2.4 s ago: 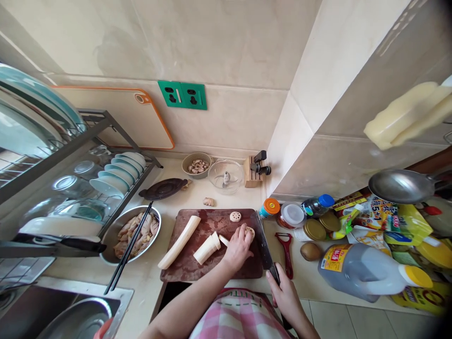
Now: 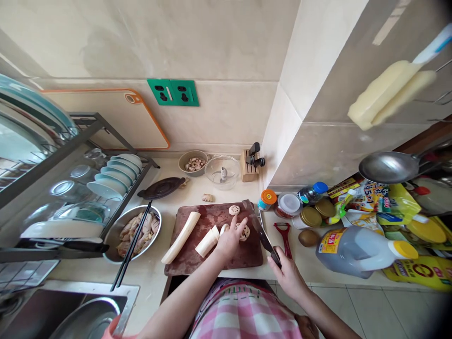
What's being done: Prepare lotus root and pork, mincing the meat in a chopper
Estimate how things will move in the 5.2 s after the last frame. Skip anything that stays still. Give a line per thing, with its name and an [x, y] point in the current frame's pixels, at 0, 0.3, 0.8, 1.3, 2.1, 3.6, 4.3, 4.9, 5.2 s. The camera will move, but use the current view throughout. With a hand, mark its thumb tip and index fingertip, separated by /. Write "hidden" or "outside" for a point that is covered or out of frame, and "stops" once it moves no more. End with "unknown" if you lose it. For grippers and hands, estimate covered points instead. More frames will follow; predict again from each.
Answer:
cleaver with black handle: [266, 241] [262, 244] [256, 238] [254, 245] [253, 242] [268, 244] [265, 248] [241, 230] [249, 229]
round lotus root slice: [244, 233] [245, 231] [243, 232] [241, 233] [244, 232] [221, 173] [219, 178] stops
left hand: [233, 242]/[244, 222] [243, 241]/[243, 224] [239, 244]/[237, 222] [238, 240]/[239, 237] [238, 240]/[238, 238] [223, 181]/[222, 168] [232, 218]/[235, 209] [225, 220]/[229, 221] [226, 221]/[236, 217]
right hand: [269, 257]/[268, 257] [266, 261]/[265, 258] [261, 257]/[260, 254] [265, 268]/[263, 266] [262, 259]/[260, 254] [274, 267]/[274, 272] [268, 267]/[269, 268] [245, 244]/[248, 242] [253, 247]/[254, 243]

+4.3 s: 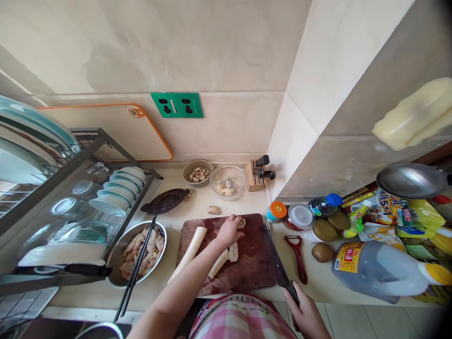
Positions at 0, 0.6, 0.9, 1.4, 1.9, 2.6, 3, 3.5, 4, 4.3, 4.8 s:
cleaver with black handle: [278, 266] [251, 246] [260, 245] [259, 251] [263, 254] [265, 264] [269, 264] [271, 278] [271, 269] [256, 261] [261, 262]
round lotus root slice: [240, 222] [241, 233] [241, 233] [245, 235] stops
thick lotus root slice: [234, 251] [234, 251] [234, 251] [234, 251] [239, 247] stops
left hand: [240, 232]/[243, 222] [233, 235]/[237, 236] [235, 235]/[245, 231] [241, 242]/[237, 234] [239, 248]/[242, 248] [236, 249]/[236, 246] [250, 237]/[241, 234] [245, 264]/[240, 241] [240, 246]/[225, 225] [228, 222]/[229, 213] [234, 229]/[239, 220]
right hand: [284, 288]/[284, 288] [257, 262]/[258, 258] [266, 266]/[266, 260] [264, 272]/[264, 264] [268, 275]/[268, 267] [272, 288]/[273, 288] [276, 289]/[276, 285] [288, 312]/[283, 306] [285, 296]/[282, 292] [267, 275]/[266, 274] [271, 274]/[271, 273]

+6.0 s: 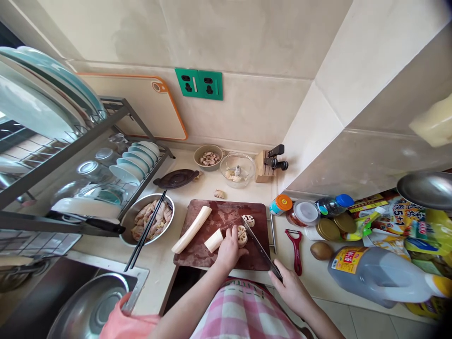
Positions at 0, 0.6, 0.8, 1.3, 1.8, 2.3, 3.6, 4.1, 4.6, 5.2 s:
cleaver with black handle: [262, 250] [255, 251] [257, 255] [253, 252] [254, 257] [276, 253] [262, 207] [267, 189] [272, 225] [259, 241]
short peeled lotus root: [214, 241] [214, 241] [214, 241] [214, 241] [214, 241] [214, 241] [214, 241] [214, 241] [224, 236] [234, 231]
round lotus root slice: [248, 220] [248, 220] [248, 220] [248, 220] [248, 220] [250, 221] [245, 180] hidden hidden hidden
thick lotus root slice: [241, 235] [239, 236] [239, 235] [239, 235] [239, 235] [245, 236] [246, 187] hidden hidden hidden
left hand: [243, 249]/[237, 226] [241, 243]/[235, 224] [235, 215]/[234, 205] [234, 208]/[242, 207] [242, 215]/[248, 214] [244, 258]/[243, 215] [249, 198]/[245, 172] [242, 166]/[239, 155] unknown
right hand: [270, 269]/[268, 265] [266, 274]/[263, 271] [266, 275]/[263, 272] [262, 274]/[260, 274] [262, 278]/[260, 275] [280, 272]/[282, 285] [264, 220]/[266, 228] [267, 201]/[270, 206] [275, 248]/[276, 253] [264, 267]/[264, 266]

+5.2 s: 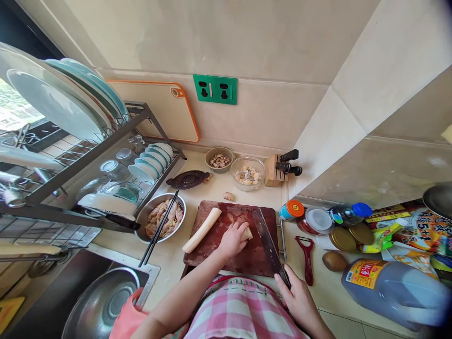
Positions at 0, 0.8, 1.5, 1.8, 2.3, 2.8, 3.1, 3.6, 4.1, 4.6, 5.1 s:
cleaver with black handle: [270, 247] [258, 239] [273, 244] [271, 244] [262, 236] [248, 242] [252, 238] [279, 249] [266, 233] [260, 250] [259, 245]
short peeled lotus root: [243, 234] [242, 235] [246, 231] [244, 232] [239, 234] [226, 239] stops
left hand: [244, 243]/[247, 225] [241, 245]/[244, 229] [246, 237]/[252, 227] [241, 240]/[247, 232] [237, 240]/[242, 230] [230, 249]/[232, 236] [234, 244]/[239, 234] [237, 243]/[262, 226] [244, 252]/[254, 222] [247, 250]/[249, 231] [247, 243]/[247, 230]
right hand: [275, 274]/[275, 273] [261, 260]/[262, 261] [275, 264]/[274, 264] [276, 265]/[275, 265] [267, 254]/[267, 252] [255, 260]/[254, 261] [259, 259]/[258, 260] [279, 269]/[278, 268] [271, 252]/[270, 254] [264, 275]/[262, 272] [261, 263]/[261, 264]

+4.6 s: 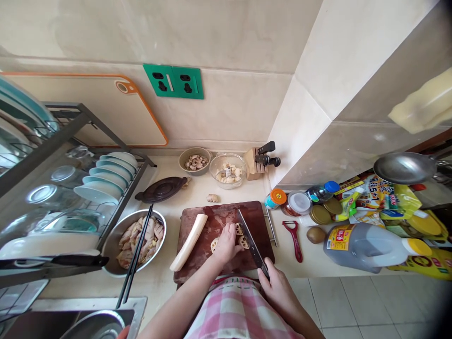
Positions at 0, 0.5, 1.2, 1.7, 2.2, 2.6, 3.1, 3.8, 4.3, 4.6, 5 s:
cleaver with black handle: [253, 245] [251, 240] [270, 252] [252, 242] [242, 185] [261, 201] [253, 237] [240, 234] [251, 232] [245, 230] [238, 224]
short peeled lotus root: [215, 245] [215, 245] [215, 245] [215, 245] [215, 245] [215, 245] [229, 232] [231, 233] [239, 231] stops
left hand: [240, 248]/[239, 229] [239, 241]/[237, 228] [246, 252]/[243, 217] [246, 246]/[241, 216] [234, 181]/[224, 163] [216, 191]/[218, 182] [228, 240]/[229, 230] [222, 240]/[228, 229] [237, 240]/[238, 228] [235, 235]/[236, 232] [235, 236]/[236, 234]
right hand: [260, 268]/[258, 265] [256, 258]/[255, 258] [273, 268]/[274, 277] [256, 259]/[260, 264] [243, 199]/[248, 202] [265, 217]/[269, 227] [261, 257]/[261, 256] [250, 250]/[248, 251] [260, 251]/[258, 251] [253, 248]/[251, 246] [249, 242]/[247, 243]

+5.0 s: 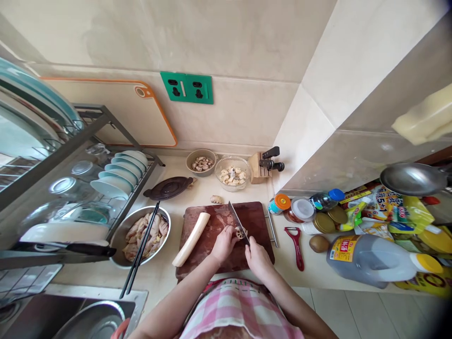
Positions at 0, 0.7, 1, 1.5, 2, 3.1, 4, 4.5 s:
cleaver with black handle: [240, 226] [268, 236] [267, 233] [248, 228] [228, 219] [216, 225] [210, 223] [204, 230]
long peeled lotus root: [192, 239] [192, 239] [192, 239] [219, 237] [219, 237] [209, 244] [207, 248] [203, 252]
short peeled lotus root: [239, 233] [232, 193] hidden hidden hidden hidden hidden hidden
left hand: [236, 237]/[237, 235] [236, 198]/[239, 192] [223, 186]/[221, 178] [220, 242]/[219, 231] [221, 243]/[221, 231] [203, 260]/[205, 247] stops
right hand: [250, 245]/[248, 245] [268, 253]/[268, 260] [269, 253]/[268, 259] [256, 246]/[256, 244] [239, 234]/[238, 234] [227, 241]/[226, 241] [225, 241]/[225, 241] [218, 248]/[219, 248]

